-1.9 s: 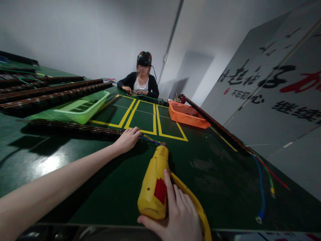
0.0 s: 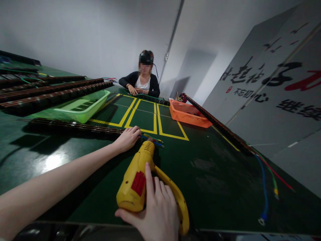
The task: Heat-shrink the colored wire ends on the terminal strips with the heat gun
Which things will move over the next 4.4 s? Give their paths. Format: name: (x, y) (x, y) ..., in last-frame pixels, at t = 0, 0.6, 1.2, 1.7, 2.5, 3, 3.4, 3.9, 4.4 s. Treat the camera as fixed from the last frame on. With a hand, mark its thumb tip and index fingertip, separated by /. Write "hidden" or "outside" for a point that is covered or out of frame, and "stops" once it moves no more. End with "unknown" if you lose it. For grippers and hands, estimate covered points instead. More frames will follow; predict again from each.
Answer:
yellow heat gun: (136, 177) (135, 177) (151, 184) (132, 174) (155, 180) (156, 180) (153, 177) (144, 173) (140, 171)
left hand: (140, 136)/(141, 136) (139, 137)/(141, 136) (139, 136)/(141, 136) (139, 136)/(141, 136) (143, 135)/(144, 133) (149, 135)/(146, 136) (148, 132)/(148, 130) (142, 130)/(145, 130) (140, 134)/(139, 135)
right hand: (116, 215)/(150, 163) (116, 218)/(147, 163) (138, 219)/(165, 172) (113, 210)/(146, 161) (139, 220)/(166, 169) (140, 220)/(166, 170) (138, 213)/(164, 168) (125, 208)/(155, 162) (120, 206)/(152, 161)

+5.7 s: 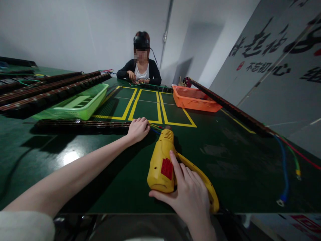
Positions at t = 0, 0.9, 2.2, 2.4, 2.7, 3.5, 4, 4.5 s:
yellow heat gun: (162, 161) (146, 162) (150, 161) (147, 162) (148, 162) (163, 161) (148, 160) (154, 162)
right hand: (150, 192)/(172, 152) (130, 199)/(157, 151) (134, 192)/(161, 151) (130, 195)/(159, 150) (133, 197)/(160, 151) (150, 189)/(175, 152) (131, 193)/(160, 150) (140, 197)/(165, 152)

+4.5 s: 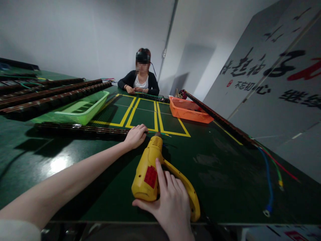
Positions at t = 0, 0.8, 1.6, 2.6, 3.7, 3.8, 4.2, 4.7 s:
yellow heat gun: (148, 168) (156, 169) (144, 170) (136, 167) (149, 163) (149, 163) (142, 167) (135, 169)
left hand: (145, 133)/(148, 133) (145, 134)/(149, 133) (146, 134)/(150, 134) (138, 131)/(137, 131) (139, 131)/(140, 131) stops
right hand: (132, 203)/(159, 159) (142, 198)/(169, 160) (127, 205)/(156, 160) (117, 205)/(147, 157) (136, 195)/(160, 154) (135, 196)/(160, 154) (124, 204)/(152, 158) (117, 216)/(144, 161)

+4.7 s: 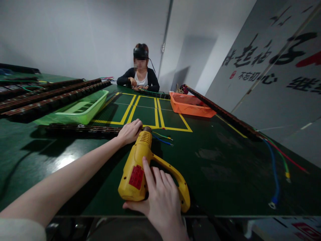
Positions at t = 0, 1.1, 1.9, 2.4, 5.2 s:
yellow heat gun: (136, 165) (160, 162) (139, 168) (158, 162) (130, 176)
short black terminal strip with colored wires: (96, 131) (97, 130) (96, 130) (96, 131) (116, 118)
right hand: (121, 210)/(145, 157) (147, 192)/(169, 154) (123, 206)/(149, 158) (144, 191)/(167, 154) (162, 116)/(162, 107)

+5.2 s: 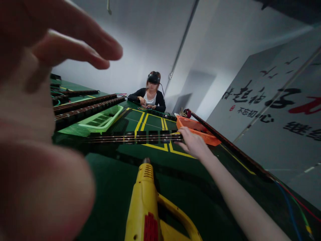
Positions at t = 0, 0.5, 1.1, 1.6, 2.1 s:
short black terminal strip with colored wires: (134, 138) (199, 131) (210, 136) (208, 134) (206, 133)
right hand: (177, 142)/(177, 133) (237, 140)/(245, 132) (220, 147)/(226, 147) (214, 143)/(220, 140) (183, 150)/(186, 139)

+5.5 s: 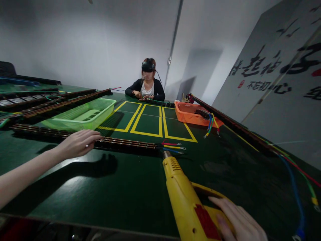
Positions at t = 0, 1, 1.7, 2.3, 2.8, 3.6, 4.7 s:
yellow heat gun: hidden (188, 204) (179, 198) (196, 195) (174, 191) (177, 192) (178, 184)
long black terminal strip with colored wires: (85, 139) (85, 140) (81, 140) (80, 140) (81, 140) (78, 140) (78, 140)
left hand: (93, 143)/(103, 139) (153, 149)/(158, 143) (152, 145)/(153, 141) (150, 143)/(154, 140) (151, 145)/(155, 142) stops

